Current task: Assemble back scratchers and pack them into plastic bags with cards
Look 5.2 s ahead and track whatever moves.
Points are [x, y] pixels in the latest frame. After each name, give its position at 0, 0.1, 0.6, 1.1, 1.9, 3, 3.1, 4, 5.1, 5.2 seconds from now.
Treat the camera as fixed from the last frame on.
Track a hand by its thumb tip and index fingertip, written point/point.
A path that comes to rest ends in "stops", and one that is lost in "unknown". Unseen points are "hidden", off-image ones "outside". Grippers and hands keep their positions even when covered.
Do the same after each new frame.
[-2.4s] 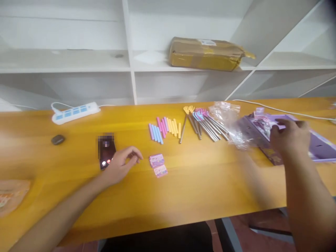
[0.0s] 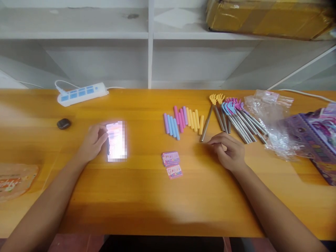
black smartphone: [116, 141] [116, 141] [116, 141] [116, 141] [119, 140] [98, 132] [98, 132] [90, 131] [92, 134] [92, 134]
telescopic metal shaft with yellow claw: [218, 115] [218, 115] [218, 115] [218, 115] [218, 115] [218, 115] [218, 115] [218, 115] [212, 104] [208, 108]
left hand: [107, 133]/[108, 133] [107, 133]/[110, 131] [111, 136]/[117, 132] [109, 138]/[115, 138] [127, 141]/[111, 123] [106, 132]/[89, 120] [105, 132]/[90, 122] [98, 130]/[90, 122] [157, 126]/[161, 122] [157, 126]/[161, 122]
right hand: [217, 144]/[209, 146] [217, 144]/[209, 146] [215, 144]/[208, 146] [216, 144]/[208, 146] [215, 145]/[208, 147] [216, 147]/[210, 150] [215, 147]/[209, 149] [214, 135]/[207, 136] [207, 109]/[211, 112] [203, 112]/[208, 115]

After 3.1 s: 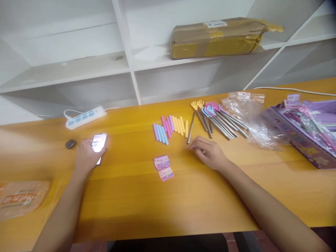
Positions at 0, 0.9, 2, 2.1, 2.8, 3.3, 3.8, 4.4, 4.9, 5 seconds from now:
telescopic metal shaft with yellow claw: [201, 118] [201, 118] [193, 112] [190, 115] [190, 109] [160, 124] [181, 102] [184, 106] stops
yellow handle grip: [186, 129] [186, 129] [186, 129] [186, 129] [182, 121] [157, 142] [161, 141] [161, 141] [159, 140] [158, 140]
left hand: [106, 146]/[93, 140] [100, 146]/[93, 140] [149, 136]/[151, 133] [149, 136]/[151, 133] [152, 137]/[154, 138] [160, 144]/[160, 145] [161, 146]/[158, 149] [160, 145]/[159, 148] [159, 143]/[158, 148] [158, 143]/[156, 148]
right hand: [197, 148]/[191, 150] [195, 137]/[192, 139] [190, 116]/[194, 118] [187, 119]/[192, 121] [188, 113]/[192, 119] [160, 129]/[167, 136] [173, 104]/[170, 117] stops

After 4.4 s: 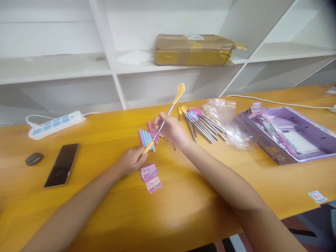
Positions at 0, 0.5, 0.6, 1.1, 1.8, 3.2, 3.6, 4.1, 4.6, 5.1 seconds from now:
left hand: [147, 154]/[146, 157] [145, 152]/[144, 157] [144, 152]/[142, 157] [144, 153]/[142, 158] [144, 152]/[142, 157] [144, 153]/[140, 159] stops
right hand: [161, 110]/[156, 124] [160, 112]/[155, 126] [160, 112]/[155, 126] [158, 115]/[151, 128] [158, 116]/[150, 131] [161, 116]/[152, 135] [161, 118]/[151, 135] [161, 119]/[150, 137] [160, 121]/[150, 138] [155, 120]/[148, 133]

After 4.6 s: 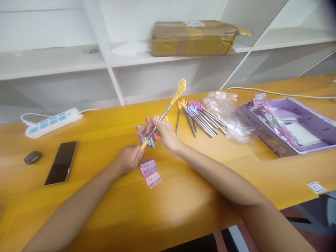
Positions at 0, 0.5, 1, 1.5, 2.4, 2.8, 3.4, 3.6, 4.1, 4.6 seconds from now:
telescopic metal shaft with yellow claw: [167, 110] [165, 108] [173, 119] [171, 120] [170, 123] [169, 124] [164, 127] [163, 129] [162, 130] [161, 131]
left hand: [143, 150]/[140, 156] [142, 146]/[138, 156] [145, 146]/[138, 157] [146, 146]/[141, 157] [147, 147]/[142, 157] [146, 147]/[142, 157] [146, 146]/[142, 157] stops
right hand: [157, 116]/[148, 134] [153, 115]/[145, 128] [193, 81]/[166, 90] [187, 85]/[167, 99] [180, 90]/[163, 105] [176, 94]/[161, 106] [181, 98]/[165, 118] [182, 102]/[164, 121] [178, 107]/[161, 125] [176, 108]/[160, 125]

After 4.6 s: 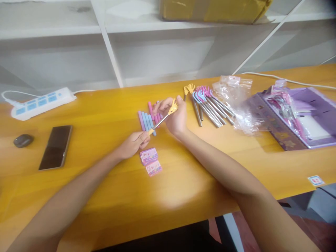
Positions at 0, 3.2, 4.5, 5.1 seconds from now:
telescopic metal shaft with yellow claw: [165, 118] [259, 88] [156, 125] [155, 122]
yellow handle grip: [148, 134] [134, 134] [131, 135] [133, 141]
left hand: [149, 132]/[143, 144] [131, 121]/[132, 127] [126, 121]/[123, 124] [134, 124]/[141, 130]
right hand: [185, 90]/[164, 110] outside [177, 107]/[157, 123] [173, 97]/[157, 116]

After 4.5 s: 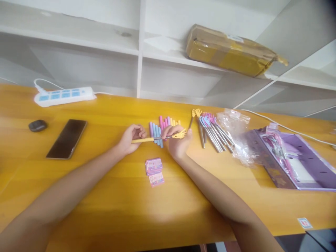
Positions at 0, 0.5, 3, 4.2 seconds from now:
telescopic metal shaft with yellow claw: [169, 137] [169, 134] [247, 126] [158, 135]
yellow handle grip: [143, 141] [145, 147] [136, 134] [138, 136]
left hand: [141, 128]/[137, 130] [149, 132]/[154, 138] [138, 134]/[134, 139] [141, 137]/[138, 142]
right hand: [193, 126]/[170, 135] [189, 116]/[171, 129] [326, 135]/[335, 137] [181, 124]/[162, 134]

